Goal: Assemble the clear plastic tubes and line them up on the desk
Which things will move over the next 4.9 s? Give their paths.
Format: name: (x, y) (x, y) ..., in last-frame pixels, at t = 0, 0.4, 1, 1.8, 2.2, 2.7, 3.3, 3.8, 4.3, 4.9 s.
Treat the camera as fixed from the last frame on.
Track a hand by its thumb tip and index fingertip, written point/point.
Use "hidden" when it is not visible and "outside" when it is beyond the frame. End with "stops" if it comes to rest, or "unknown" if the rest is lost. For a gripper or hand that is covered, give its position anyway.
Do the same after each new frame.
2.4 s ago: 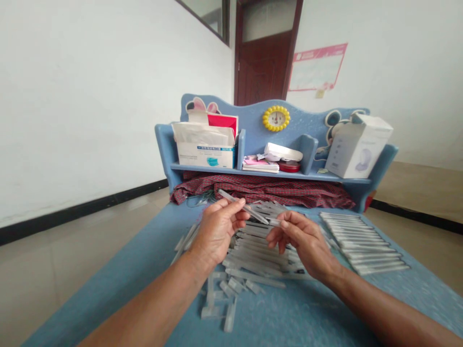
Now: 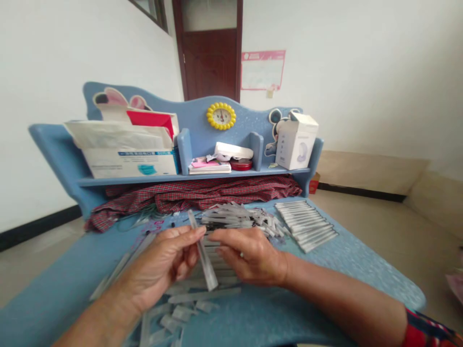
clear plastic pen tube: (201, 249) (211, 252) (305, 237) (315, 255) hidden hidden hidden hidden hidden (323, 252)
clear plastic pen tube: hidden hidden hidden hidden hidden hidden hidden (222, 248) (210, 237) (211, 234)
right hand: (221, 253)/(208, 243) (217, 250)/(215, 249) (314, 226)/(310, 231) (316, 229)/(310, 234) (281, 249)/(283, 247) (270, 241)/(273, 243) (283, 249)/(288, 250) (237, 252)/(241, 252) (265, 240)/(266, 241) (269, 209)/(272, 213)

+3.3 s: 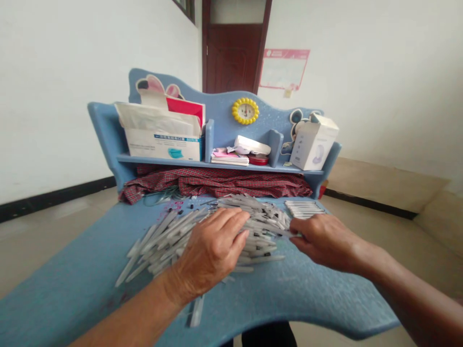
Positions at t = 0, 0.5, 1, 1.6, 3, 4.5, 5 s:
clear plastic pen tube: hidden (242, 227) (231, 216) (231, 215) (229, 217) (242, 226) (244, 230)
thin black ink refill: hidden hidden hidden (265, 200) (261, 207) (259, 221) (259, 224)
left hand: (248, 232)/(252, 220) (240, 234)/(243, 241) (227, 221)/(233, 222) (226, 219)/(232, 216) (226, 218)/(232, 219) (242, 229)/(244, 230) (243, 234)/(245, 236)
right hand: (295, 236)/(299, 239) (255, 232)/(258, 233) (275, 229)/(275, 231) (284, 201)/(286, 204) (285, 200)/(289, 205) (268, 231)/(267, 229) (263, 227)/(264, 226)

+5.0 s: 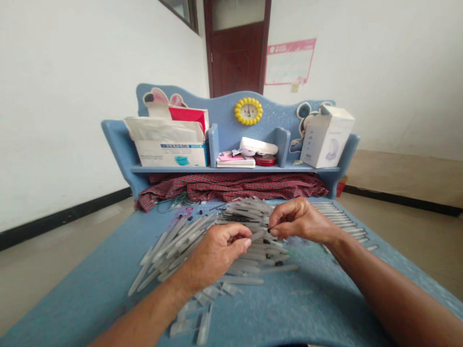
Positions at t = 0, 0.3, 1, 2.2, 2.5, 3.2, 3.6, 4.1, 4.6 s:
clear plastic pen tube: (252, 237) (253, 239) (253, 247) (249, 242) stops
small pen tip: hidden hidden (266, 242) (262, 237) stops
left hand: (249, 242)/(253, 243) (250, 244)/(254, 246) (251, 250)/(255, 257) (246, 247)/(251, 253) stops
right hand: (271, 236)/(272, 233) (270, 238)/(272, 237) (267, 248)/(269, 244) (261, 240)/(265, 240) (261, 235)/(264, 239) (263, 237)/(263, 238) (258, 231)/(269, 247) (258, 233)/(268, 244) (258, 237)/(268, 245)

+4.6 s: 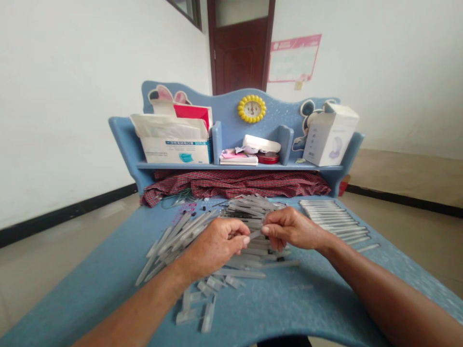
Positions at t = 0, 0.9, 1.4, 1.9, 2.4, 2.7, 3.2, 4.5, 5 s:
clear plastic pen tube: (251, 235) (254, 232) (256, 225) (252, 228) (248, 216) (241, 220) (238, 220) (236, 216) (232, 218)
left hand: (249, 240)/(252, 245) (252, 238)/(253, 239) (253, 232)/(256, 234) (252, 233)/(253, 232) (251, 225)/(246, 227) (249, 223)/(243, 225) (248, 220)/(243, 222) (246, 218)/(242, 220) (244, 221)/(242, 225)
right hand: (260, 232)/(270, 240) (263, 233)/(271, 236) (266, 228)/(275, 235) (273, 218)/(282, 230) (298, 221)/(296, 223) (298, 224)/(293, 219) (298, 235)/(303, 239) (255, 251)/(261, 247) (255, 240)/(260, 244)

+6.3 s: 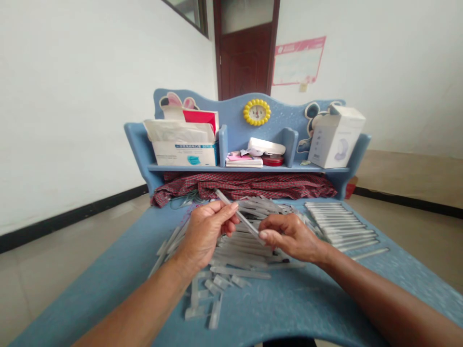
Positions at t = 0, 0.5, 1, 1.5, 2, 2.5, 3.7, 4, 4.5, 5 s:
clear plastic pen tube: (239, 215) (248, 232) (254, 225) (316, 204) (348, 215) (348, 236) hidden hidden hidden hidden
clear plastic pen cap: (260, 238) (261, 259) (250, 240) (312, 184) (354, 191) hidden hidden hidden hidden hidden
left hand: (241, 205)/(238, 216) (249, 214)/(242, 229) (253, 213)/(249, 233) (259, 224)/(252, 240) (264, 227)/(256, 249) (264, 233)/(255, 252) (264, 236)/(255, 253) (263, 235)/(253, 251) stops
right hand: (260, 234)/(264, 241) (259, 242)/(246, 236) (264, 225)/(256, 224) (314, 200)/(317, 205) (348, 205)/(347, 212) (361, 231)/(357, 238) (352, 248)/(351, 258) (319, 243)/(324, 249) (304, 228)/(306, 227) (321, 230)/(324, 235)

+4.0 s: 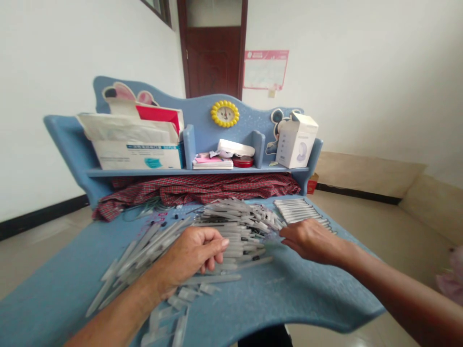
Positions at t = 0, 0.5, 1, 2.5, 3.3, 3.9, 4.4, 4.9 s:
thin black ink refill: hidden hidden hidden (259, 220) (248, 211) (250, 209) (242, 219) (245, 224)
left hand: (231, 240)/(222, 258) (228, 239)/(219, 257) (228, 241)/(220, 258) (219, 235)/(224, 233) (219, 236)/(224, 234) (219, 236)/(221, 235) (222, 239)/(225, 239) (230, 235)/(232, 237)
right hand: (285, 240)/(290, 244) (273, 228)/(275, 226) (287, 227)/(290, 232) (268, 223)/(265, 228) (263, 203)/(264, 207) (269, 193)/(274, 198) (259, 202)/(263, 208) (252, 228)/(253, 232)

